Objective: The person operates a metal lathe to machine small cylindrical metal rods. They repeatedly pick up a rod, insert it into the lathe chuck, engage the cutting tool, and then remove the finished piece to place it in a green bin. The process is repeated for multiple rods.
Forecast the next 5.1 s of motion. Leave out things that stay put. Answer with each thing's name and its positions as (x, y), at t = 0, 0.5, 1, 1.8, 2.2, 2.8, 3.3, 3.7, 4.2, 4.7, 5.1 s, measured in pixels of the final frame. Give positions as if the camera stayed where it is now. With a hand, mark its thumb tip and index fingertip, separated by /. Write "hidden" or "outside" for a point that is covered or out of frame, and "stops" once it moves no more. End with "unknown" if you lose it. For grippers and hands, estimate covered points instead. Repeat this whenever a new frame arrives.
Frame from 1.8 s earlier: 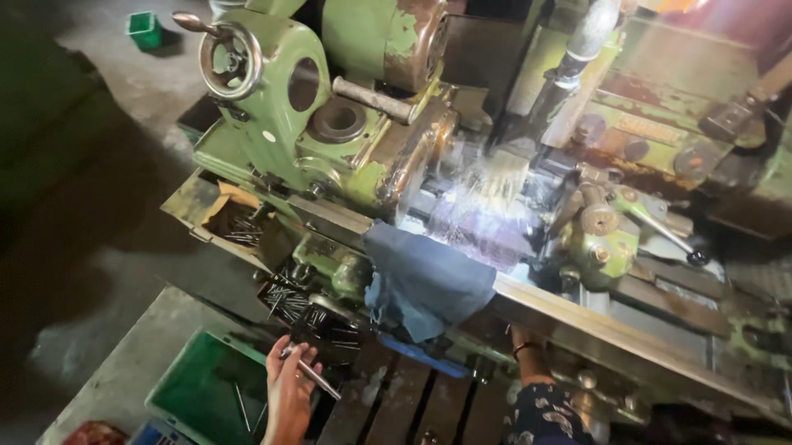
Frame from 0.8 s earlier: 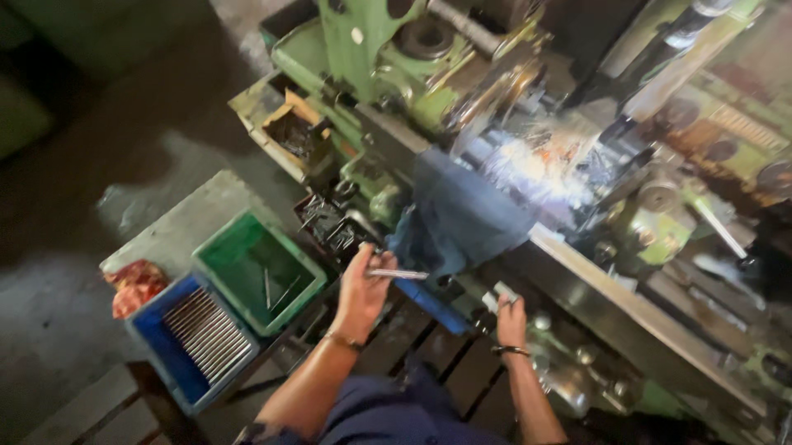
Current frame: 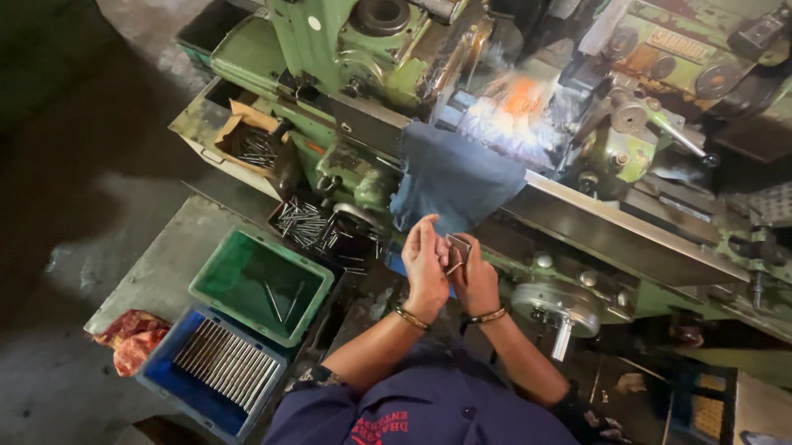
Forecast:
steel rod: (443, 251) (426, 246) (423, 251) (435, 257) (378, 244) (398, 278) (440, 257) (431, 260) (418, 260) (427, 290) (424, 282)
flat metal gauge block: (459, 247) (465, 252) (455, 251) (453, 259) (487, 256) hidden hidden hidden hidden hidden hidden
small metal drive dog clamp: hidden hidden hidden hidden (346, 228) (368, 262) (438, 252) (430, 256) (417, 256) (431, 250) (427, 245)
left hand: (425, 225)/(437, 220) (381, 211)/(389, 209) (391, 215)/(398, 215) (420, 224)/(419, 224) (346, 218)/(344, 225) (379, 250)/(371, 251) (455, 242)/(442, 246) (454, 250)/(435, 256) (439, 244)/(429, 257) (428, 243)/(423, 250) (441, 236)/(434, 243)
right hand: (453, 252)/(460, 235) (460, 257)/(465, 239) (450, 257)/(455, 240) (449, 259)/(455, 243) (473, 258)/(475, 247) (496, 235)/(502, 231) (467, 238)/(454, 248) (460, 251)/(452, 262) (450, 250)/(448, 254) (434, 250)/(438, 247) (451, 245)/(446, 244)

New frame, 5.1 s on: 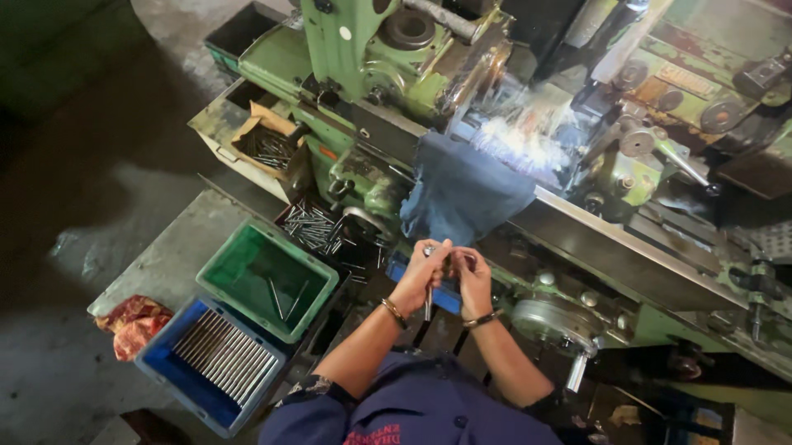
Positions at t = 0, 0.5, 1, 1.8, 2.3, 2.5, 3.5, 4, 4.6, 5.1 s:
steel rod: (428, 287) (378, 298) (280, 279) (284, 277) hidden hidden hidden hidden hidden hidden
steel rod: hidden hidden hidden hidden hidden hidden (253, 346) (262, 262) (365, 274) (368, 282)
small metal drive dog clamp: (432, 251) (461, 256) (458, 277) (454, 303) (393, 268) (383, 269) (349, 268) (335, 268) (369, 270) (371, 279)
left hand: (446, 243)/(439, 249) (387, 304)/(386, 285) (279, 282)/(283, 271) (290, 271)/(286, 268) (215, 295)/(205, 286) (190, 327)/(175, 321) (272, 342)/(267, 339) (268, 252)/(274, 250) (348, 251)/(380, 265) (354, 257)/(380, 280)
right hand: (456, 253)/(451, 252) (481, 264)/(479, 262) (478, 281)/(475, 281) (468, 305)/(469, 306) (406, 271)/(407, 269) (396, 264)/(398, 267) (365, 263)/(363, 264) (355, 269)/(354, 268) (387, 279)/(388, 276) (393, 291)/(390, 289)

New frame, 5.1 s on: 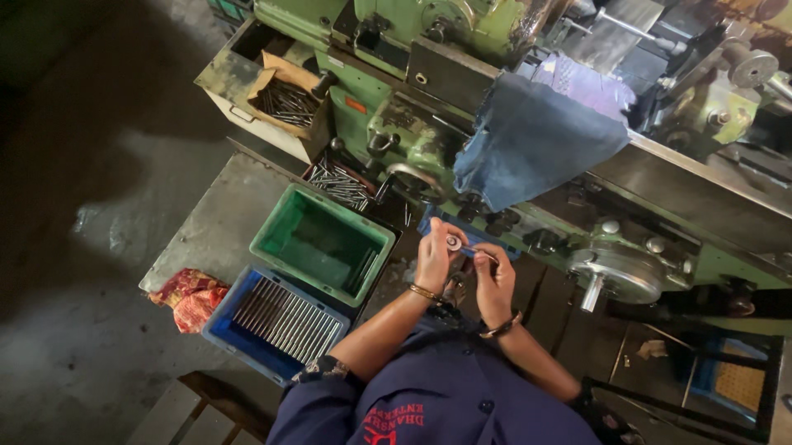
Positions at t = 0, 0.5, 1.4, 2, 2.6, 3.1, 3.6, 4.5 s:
steel rod: (452, 246) (440, 240) (468, 252) (469, 270) (468, 247) (451, 250) (422, 219) (613, 39)
small metal drive dog clamp: (454, 242) (482, 259) (473, 213) (471, 233) (468, 228) (432, 197) (399, 177) (581, 13)
left hand: (436, 220)/(462, 243) (508, 264)/(485, 254) (496, 202)/(487, 216) (494, 233)/(482, 230) (497, 221)/(481, 230) (428, 187)/(434, 209) (385, 177)/(400, 196) (597, 31)/(588, 21)
right hand: (480, 254)/(474, 251) (500, 261)/(480, 283) (513, 251)/(514, 243) (507, 241)/(510, 234) (506, 222)/(509, 226) (528, 193)/(519, 203) (552, 210)/(538, 216) outside

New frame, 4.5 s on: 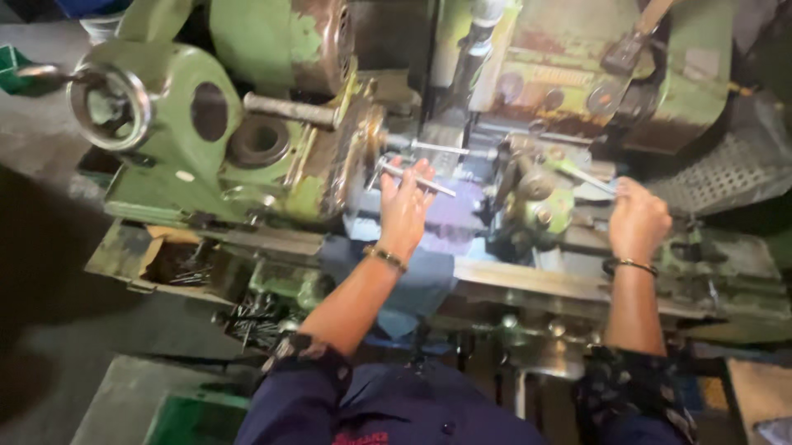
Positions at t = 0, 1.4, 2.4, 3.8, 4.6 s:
steel rod: (421, 180) (437, 155) (448, 153) (433, 159) hidden
steel rod: (438, 148) (438, 148) (436, 163) (317, 249) (250, 429)
small metal drive dog clamp: (384, 166) (406, 157) (415, 151) (407, 155) hidden
small metal drive dog clamp: (413, 145) (413, 145) (409, 154) (302, 216) (212, 417)
tailstock lever with black knob: (594, 182) (567, 169) (574, 163) (600, 188) (600, 188)
left hand: (407, 175)/(400, 164) (434, 139)/(434, 142) (429, 148)/(430, 147) (325, 223)/(303, 201) (222, 399)/(198, 396)
right hand: (621, 194)/(617, 189) (593, 190)/(602, 200) (597, 185)/(604, 194) (585, 345)/(590, 356) (475, 288)/(484, 270)

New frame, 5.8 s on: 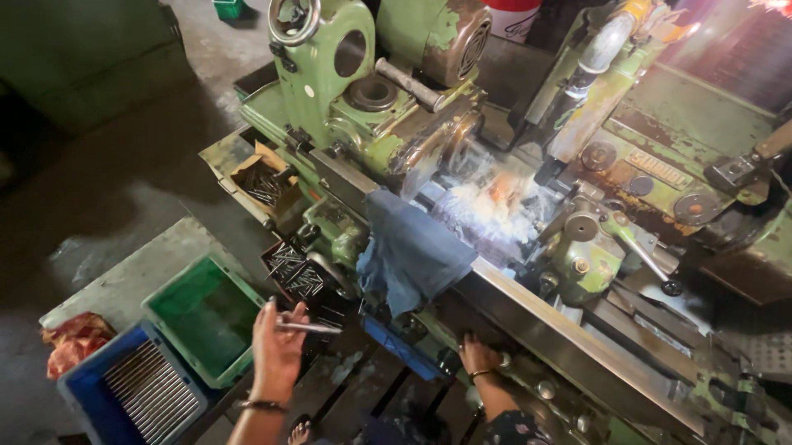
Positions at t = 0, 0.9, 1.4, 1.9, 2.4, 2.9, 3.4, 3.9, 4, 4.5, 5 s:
steel rod: (308, 328) (412, 324) (388, 308) (376, 324) (370, 297) (387, 328) (367, 320) (349, 335) (347, 337) (409, 334) (383, 339)
flat metal gauge block: hidden (430, 334) (424, 346) (416, 332) (403, 348) (417, 332) (442, 358) hidden hidden hidden hidden
small metal drive dog clamp: (275, 321) (324, 299) (355, 285) (352, 295) (346, 274) (371, 294) (340, 294) (323, 313) (325, 310) (405, 321) (384, 333)
left hand: (272, 307)/(274, 305) (401, 293)/(411, 294) (367, 262)/(366, 268) (363, 278)/(363, 281) (360, 261)/(354, 261) (385, 285)/(381, 284) (354, 282)/(341, 283) (333, 306)/(321, 302) (338, 303)/(335, 301) (420, 321)/(412, 322) (407, 335)/(386, 337)
right hand: (458, 344)/(466, 333) (424, 339)/(436, 322) (416, 348)/(430, 333) (408, 336)/(423, 322) (400, 352)/(414, 335) (410, 335)/(424, 322) (446, 342)/(439, 348) (473, 322)/(469, 332) (460, 322)/(458, 331) (437, 318)/(421, 323) (416, 332)/(405, 342)

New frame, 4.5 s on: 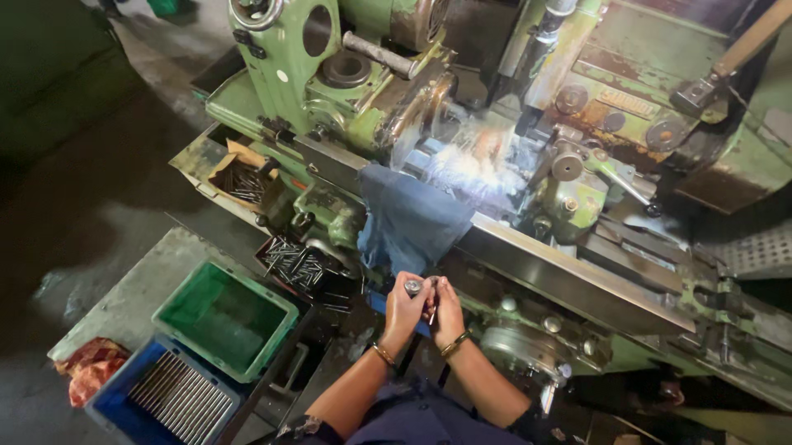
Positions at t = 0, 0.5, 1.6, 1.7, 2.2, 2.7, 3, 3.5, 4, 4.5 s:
steel rod: (418, 297) (394, 304) (375, 316) (358, 332) (249, 310) (270, 318) hidden hidden hidden hidden
small metal drive dog clamp: (412, 286) (394, 300) (392, 298) (402, 298) (388, 315) (383, 326) (356, 307) (325, 284) (314, 288) (329, 304)
left hand: (427, 283)/(419, 286) (418, 296)/(398, 302) (385, 313)/(383, 316) (367, 327)/(365, 326) (249, 306)/(256, 298) (271, 310)/(275, 304) (256, 304)/(258, 293) (218, 382)/(223, 374) (239, 368)/(236, 374) (239, 382)/(234, 384)
right hand: (442, 278)/(427, 285) (424, 295)/(415, 305) (413, 308)/(408, 305) (419, 310)/(416, 307) (404, 326)/(403, 322) (394, 332)/(397, 330) (366, 311)/(370, 309) (338, 284)/(339, 284) (328, 288)/(328, 287) (348, 309)/(345, 307)

